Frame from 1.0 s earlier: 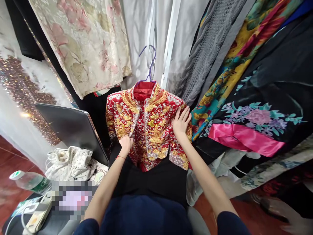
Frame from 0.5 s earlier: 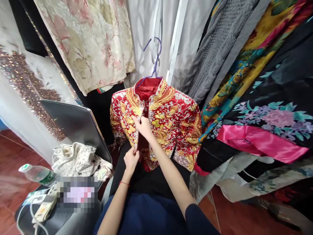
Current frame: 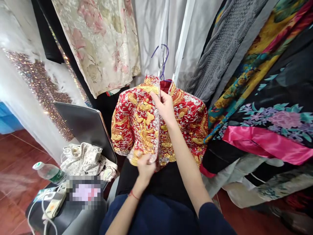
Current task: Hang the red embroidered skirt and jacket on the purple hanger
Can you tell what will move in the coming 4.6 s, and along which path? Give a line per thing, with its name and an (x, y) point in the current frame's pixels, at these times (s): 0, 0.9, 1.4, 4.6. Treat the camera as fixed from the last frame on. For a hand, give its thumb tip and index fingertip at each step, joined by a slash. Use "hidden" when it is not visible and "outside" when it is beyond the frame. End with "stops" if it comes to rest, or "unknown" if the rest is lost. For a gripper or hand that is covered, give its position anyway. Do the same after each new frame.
left hand: (150, 157)/(150, 162) (151, 151)/(150, 151) (146, 151)/(147, 152) (151, 155)/(150, 154)
right hand: (151, 93)/(147, 94) (165, 132)/(164, 135) (158, 152)/(158, 152) (153, 154)/(151, 154)

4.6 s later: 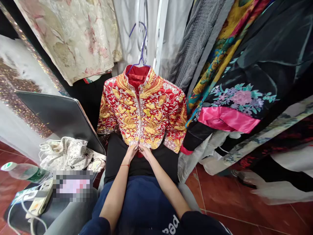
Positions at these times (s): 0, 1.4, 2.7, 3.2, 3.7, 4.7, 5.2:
left hand: (138, 143)/(137, 143) (137, 143)/(137, 146) (141, 147)/(140, 144) (139, 145)/(140, 143) (140, 145)/(139, 143) (139, 120)/(139, 120) (140, 116)/(142, 114)

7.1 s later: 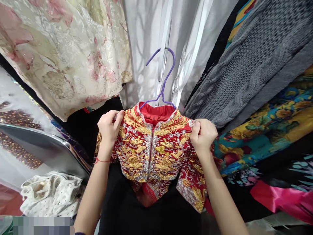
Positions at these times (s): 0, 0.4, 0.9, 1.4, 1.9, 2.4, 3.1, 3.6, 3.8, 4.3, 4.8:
red and gold embroidered jacket: (153, 145) (154, 141) (153, 143) (153, 146) (152, 148) (153, 150) (156, 146) (159, 142) (161, 141) (159, 143) (157, 148)
left hand: (121, 111)/(121, 117) (156, 135)/(135, 116) (154, 142)/(136, 122) (136, 137)/(131, 127) (125, 114)/(122, 122) (128, 119)/(125, 129) (138, 148)/(130, 147) (149, 164)/(146, 166) (147, 164)/(146, 167) (133, 162)/(135, 168) (108, 157)/(114, 153)
right hand: (196, 122)/(193, 127) (196, 121)/(191, 123) (195, 125)/(191, 124) (199, 133)/(194, 137) (197, 127)/(191, 131) (157, 137)/(159, 141) (152, 158)/(153, 165) (150, 165)/(148, 171) (149, 167)/(147, 174) (141, 171)/(142, 173) (166, 124)/(178, 115)

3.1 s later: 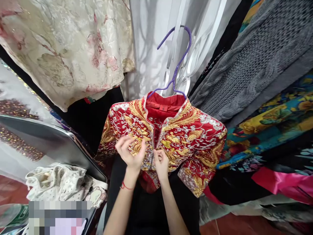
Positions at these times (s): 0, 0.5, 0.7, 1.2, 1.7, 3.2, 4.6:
red and gold embroidered jacket: (160, 137) (161, 134) (162, 133) (161, 134) (162, 138) (193, 167) hidden
red embroidered skirt: (149, 181) (149, 181) (149, 181) (149, 181) (149, 181) (149, 181) (159, 171)
left hand: (143, 138)/(135, 138) (151, 155)/(148, 157) (149, 155)/(148, 158) (136, 153)/(138, 158) (112, 148)/(118, 144) (172, 140)/(169, 129) (197, 159)/(197, 142)
right hand: (155, 149)/(155, 156) (152, 156)/(150, 161) (151, 158)/(149, 164) (145, 161)/(145, 164) (173, 114)/(185, 105) (201, 124)/(193, 128) unknown

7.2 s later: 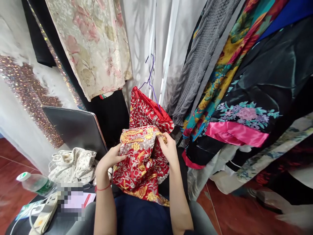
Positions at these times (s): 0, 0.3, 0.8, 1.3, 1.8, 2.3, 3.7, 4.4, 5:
red and gold embroidered jacket: (141, 162) (141, 157) (135, 154) (133, 160) (144, 125) (105, 119) (78, 125) stops
red embroidered skirt: (148, 116) (148, 116) (148, 116) (148, 116) (148, 116) (148, 116) (148, 126) (147, 126) (150, 129)
left hand: (126, 156)/(127, 150) (127, 139)/(131, 133) (122, 124)/(126, 128) (146, 129)/(146, 133) (135, 129)/(136, 126) (75, 102)/(74, 106) (135, 89)/(136, 91) (138, 104)/(136, 106) (136, 105)/(137, 106)
right hand: (159, 136)/(161, 141) (167, 132)/(168, 133) (163, 157)/(163, 156) (148, 134)/(147, 127) (160, 111)/(163, 110) (110, 100)/(108, 97) (149, 123)/(148, 122) (135, 114)/(139, 122) (236, 113)/(206, 113)

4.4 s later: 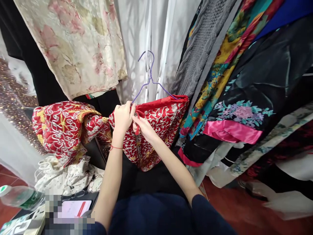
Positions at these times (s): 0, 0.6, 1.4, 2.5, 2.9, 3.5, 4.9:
red embroidered skirt: (152, 131) (152, 132) (151, 131) (153, 133) (153, 132) (152, 133) (158, 132)
left hand: (135, 105)/(133, 106) (133, 105)/(134, 106) (131, 111)/(133, 105) (130, 116)/(132, 106) (135, 105)/(132, 108) (135, 104)/(131, 108) (128, 111)/(127, 111)
right hand: (133, 116)/(136, 123) (240, 112)/(208, 113) (137, 112)/(137, 116) (178, 112)/(176, 115) (133, 117)/(135, 118) (134, 117)/(133, 118) (161, 111)/(160, 114)

